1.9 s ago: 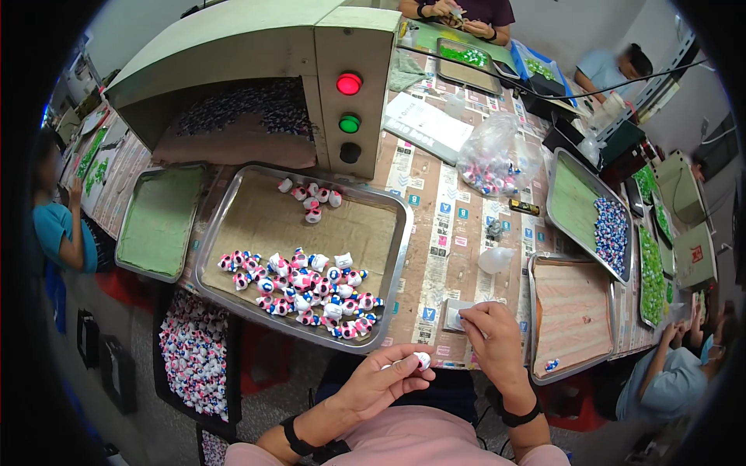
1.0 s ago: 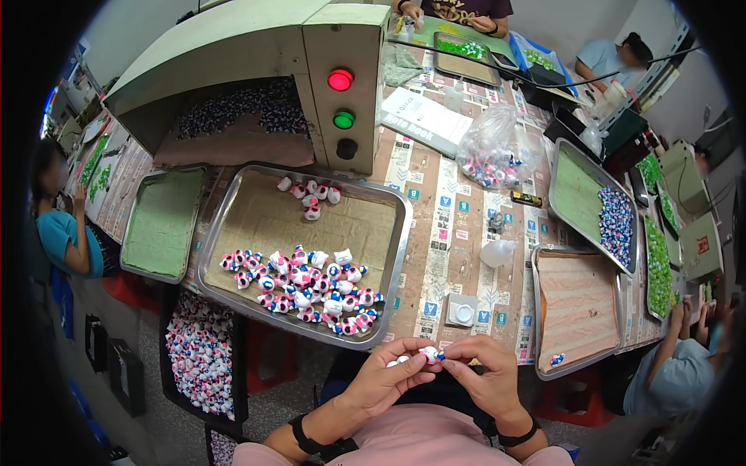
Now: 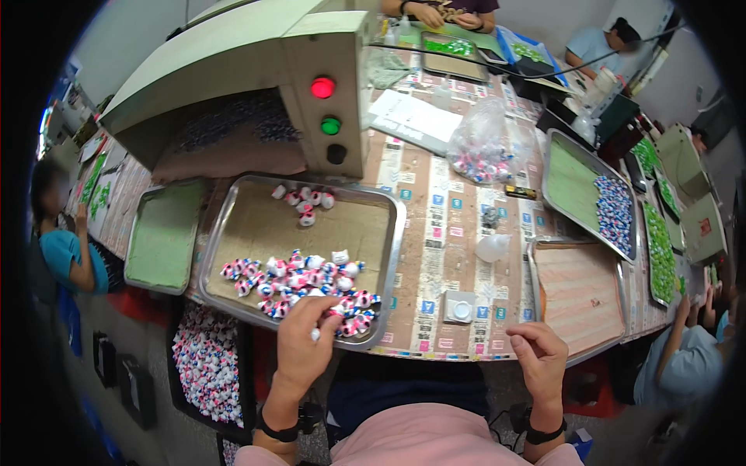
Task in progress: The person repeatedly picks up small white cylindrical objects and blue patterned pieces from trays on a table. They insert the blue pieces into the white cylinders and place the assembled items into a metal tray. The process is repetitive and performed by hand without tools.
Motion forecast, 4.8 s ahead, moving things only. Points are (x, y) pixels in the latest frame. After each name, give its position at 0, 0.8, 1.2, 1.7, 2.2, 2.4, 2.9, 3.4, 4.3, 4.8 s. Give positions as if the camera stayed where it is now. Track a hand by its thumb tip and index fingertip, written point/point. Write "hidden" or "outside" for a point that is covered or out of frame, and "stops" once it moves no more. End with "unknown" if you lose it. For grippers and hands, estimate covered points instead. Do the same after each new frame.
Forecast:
white and pink toy head: (316, 334) (384, 357) (425, 360) (425, 355) (427, 353) (430, 352) (429, 358) (399, 344) hidden hidden
small blue patterned toy body: (562, 344) (566, 337) (531, 327) (473, 318) (457, 313) (447, 340) (436, 359) (407, 349) hidden hidden
white and pink toy head: (380, 367) (360, 367) (377, 367) (395, 367) (395, 366) (397, 366) (398, 368) (362, 361) (385, 359) (414, 351)
small blue patterned toy body: (556, 350) (556, 350) (556, 350) (556, 350) (556, 350) (556, 350) (556, 350) (556, 350) (555, 344) (492, 344)
left hand: (335, 320)/(334, 303) (383, 358)/(377, 344) (416, 360)/(432, 341) (418, 359)/(431, 342) (417, 356)/(430, 340) (420, 356)/(431, 340) (425, 363)/(432, 346) (396, 352)/(397, 333) (394, 363)/(394, 352) (408, 352)/(424, 336)
right hand: (513, 338)/(512, 331) (559, 346)/(562, 334) (531, 334)/(524, 320) (480, 322)/(480, 310) (468, 319)/(467, 309) (459, 345)/(457, 332) (444, 365)/(441, 350) (460, 356)/(462, 337) (554, 350)/(558, 341) (490, 351)/(493, 340)

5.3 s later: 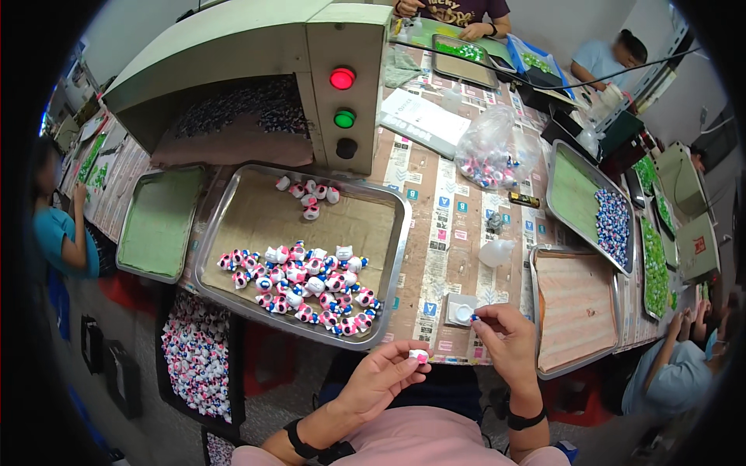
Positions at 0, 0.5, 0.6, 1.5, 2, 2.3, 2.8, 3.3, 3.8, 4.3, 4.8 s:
small blue patterned toy body: (474, 318) (463, 313) (461, 320) (436, 363) hidden hidden hidden hidden hidden hidden hidden
white and pink toy head: hidden hidden hidden hidden hidden hidden hidden (343, 198) (355, 201) (382, 211) (382, 211)
left hand: (412, 360)/(423, 346) (415, 362)/(424, 346) (416, 362)/(425, 345) (420, 372)/(424, 354) (325, 305)/(321, 290) (318, 285)/(303, 244) (330, 221)/(312, 171) (332, 208)/(333, 191) (335, 204)/(343, 185) (358, 210)/(361, 195) (326, 187)/(327, 178)
right hand: (478, 324)/(478, 315) (471, 318)/(471, 310) (468, 325)/(469, 315) (439, 369)/(436, 355) (447, 362)/(446, 350) (450, 362)/(449, 353) (452, 372)/(450, 363) (451, 376)/(450, 365) (463, 381)/(463, 370) (431, 402)/(426, 393) (331, 369)/(327, 358)

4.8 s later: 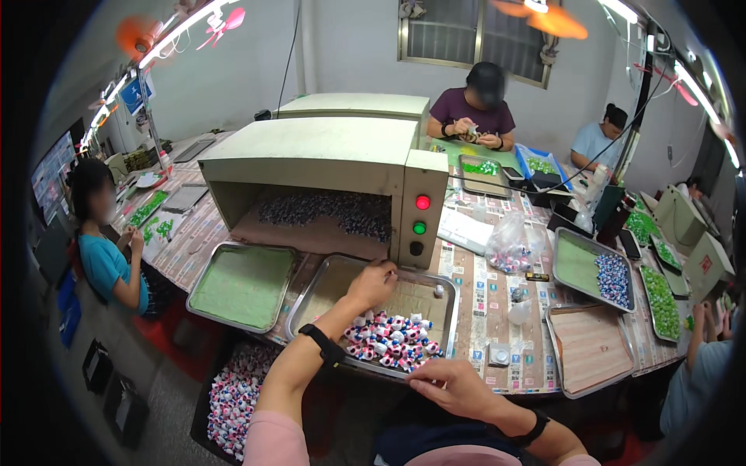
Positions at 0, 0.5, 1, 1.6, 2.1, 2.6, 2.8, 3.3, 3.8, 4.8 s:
handful of white and pink toy heads: hidden (436, 326) (444, 348) (453, 374) (457, 357) (462, 358) (473, 364) (488, 388) (519, 417) (551, 409)
handful of blue patterned toy bodies: hidden hidden hidden hidden hidden hidden hidden (350, 257) (550, 346) (574, 364)
left hand: (395, 276)/(395, 270) (439, 316)/(442, 304) (458, 372)/(462, 357) (373, 247)/(357, 216) (384, 261)/(374, 242) (380, 259)/(373, 249) (374, 251)/(369, 246) (349, 240)/(354, 239) (559, 350)/(557, 345) (557, 338)/(559, 337)
right hand: (414, 385)/(410, 379) (446, 324)/(423, 324) (454, 333)/(436, 338) (453, 362)/(441, 366) (463, 357)/(453, 359) (467, 357)/(456, 359) (470, 360)/(459, 362) (479, 376)/(465, 377) (508, 401)/(495, 400) (544, 393)/(536, 390)

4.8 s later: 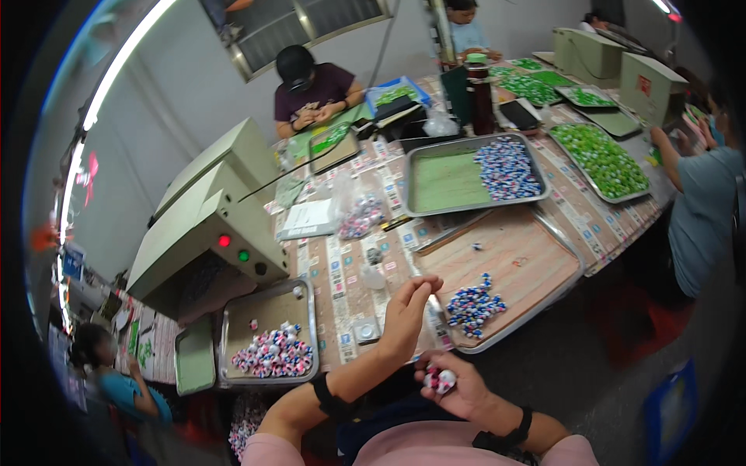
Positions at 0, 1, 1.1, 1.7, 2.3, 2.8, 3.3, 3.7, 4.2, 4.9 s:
handful of white and pink toy heads: (439, 380) (328, 390) (327, 392) (351, 401) (338, 394) (345, 402) (349, 398) (348, 393) (344, 386) hidden
white and pink toy head: hidden hidden hidden (358, 384) (345, 374) (353, 379) (357, 377) (359, 373) (358, 374) hidden
small blue patterned toy body: (477, 247) (477, 247) (477, 247) (481, 250) (426, 329) (373, 336) (370, 330) (349, 365) (347, 370) hidden
left hand: (423, 288)/(434, 283) (312, 365)/(330, 373) (312, 366)/(330, 375) (346, 378)/(366, 381) (337, 375)/(350, 363) (344, 383)/(358, 370) (350, 380)/(362, 367) (353, 378)/(362, 366) (355, 380)/(360, 369) (282, 344)/(275, 333)
right hand: (434, 357)/(424, 357) (458, 300)/(457, 289) (471, 295)/(470, 284) (490, 256)/(487, 248) (440, 331)/(438, 321) (387, 339)/(383, 330) (385, 333)/(380, 327) (364, 368)/(361, 358) (361, 377)/(356, 367) (377, 364)/(375, 357)

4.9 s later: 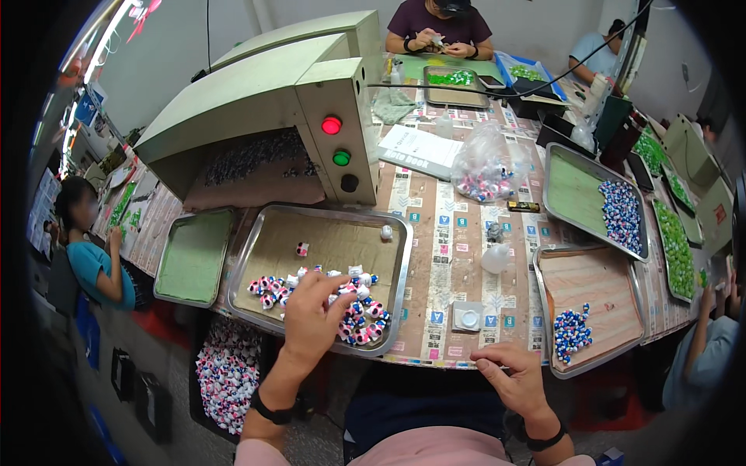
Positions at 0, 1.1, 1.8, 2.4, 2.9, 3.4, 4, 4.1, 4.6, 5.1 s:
handful of white and pink toy heads: hidden (394, 347) (425, 392) (419, 379) (420, 376) (416, 375) (382, 364) (376, 362) (344, 350) (421, 382)
white and pink toy head: hidden (405, 332) (447, 366) (444, 359) (446, 358) (441, 363) hidden hidden hidden hidden
small blue patterned toy body: hidden hidden (489, 323) (473, 320) (455, 357) (449, 362) hidden hidden hidden hidden
white and pink toy head: hidden hidden hidden hidden hidden hidden hidden hidden (344, 327) (437, 355)
small blue patterned toy body: hidden hidden hidden hidden hidden hidden hidden hidden (586, 315) (505, 345)
left hand: (353, 296)/(348, 279) (397, 324)/(413, 324) (438, 366)/(451, 359) (437, 367)/(446, 351) (441, 367)/(447, 350) (438, 372)/(442, 355) (316, 305)/(310, 291) (308, 299)/(302, 284) (344, 326)/(350, 313) (432, 357)/(447, 343)
right hand: (479, 363)/(476, 354) (580, 308)/(581, 302) (494, 330)/(493, 320) (479, 326)/(478, 318) (463, 363)/(461, 352) (458, 369)/(454, 355) (583, 319)/(583, 308) (586, 320)/(586, 309) (584, 320)/(583, 310) (510, 350)/(508, 337)

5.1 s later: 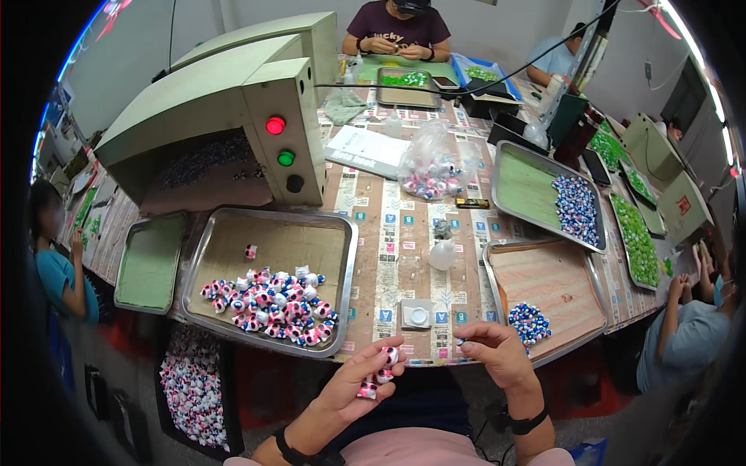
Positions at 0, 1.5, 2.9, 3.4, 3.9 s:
handful of white and pink toy heads: (375, 382) (379, 386) hidden (305, 325) (379, 361)
small blue patterned toy body: (459, 341) (417, 337) hidden hidden hidden
left hand: (384, 356)/(399, 341) (389, 359)/(401, 346) (285, 285)/(277, 273) (305, 306)/(299, 292) (380, 338)/(393, 329)
right hand: (465, 346)/(461, 333) (423, 343)/(422, 331) unknown

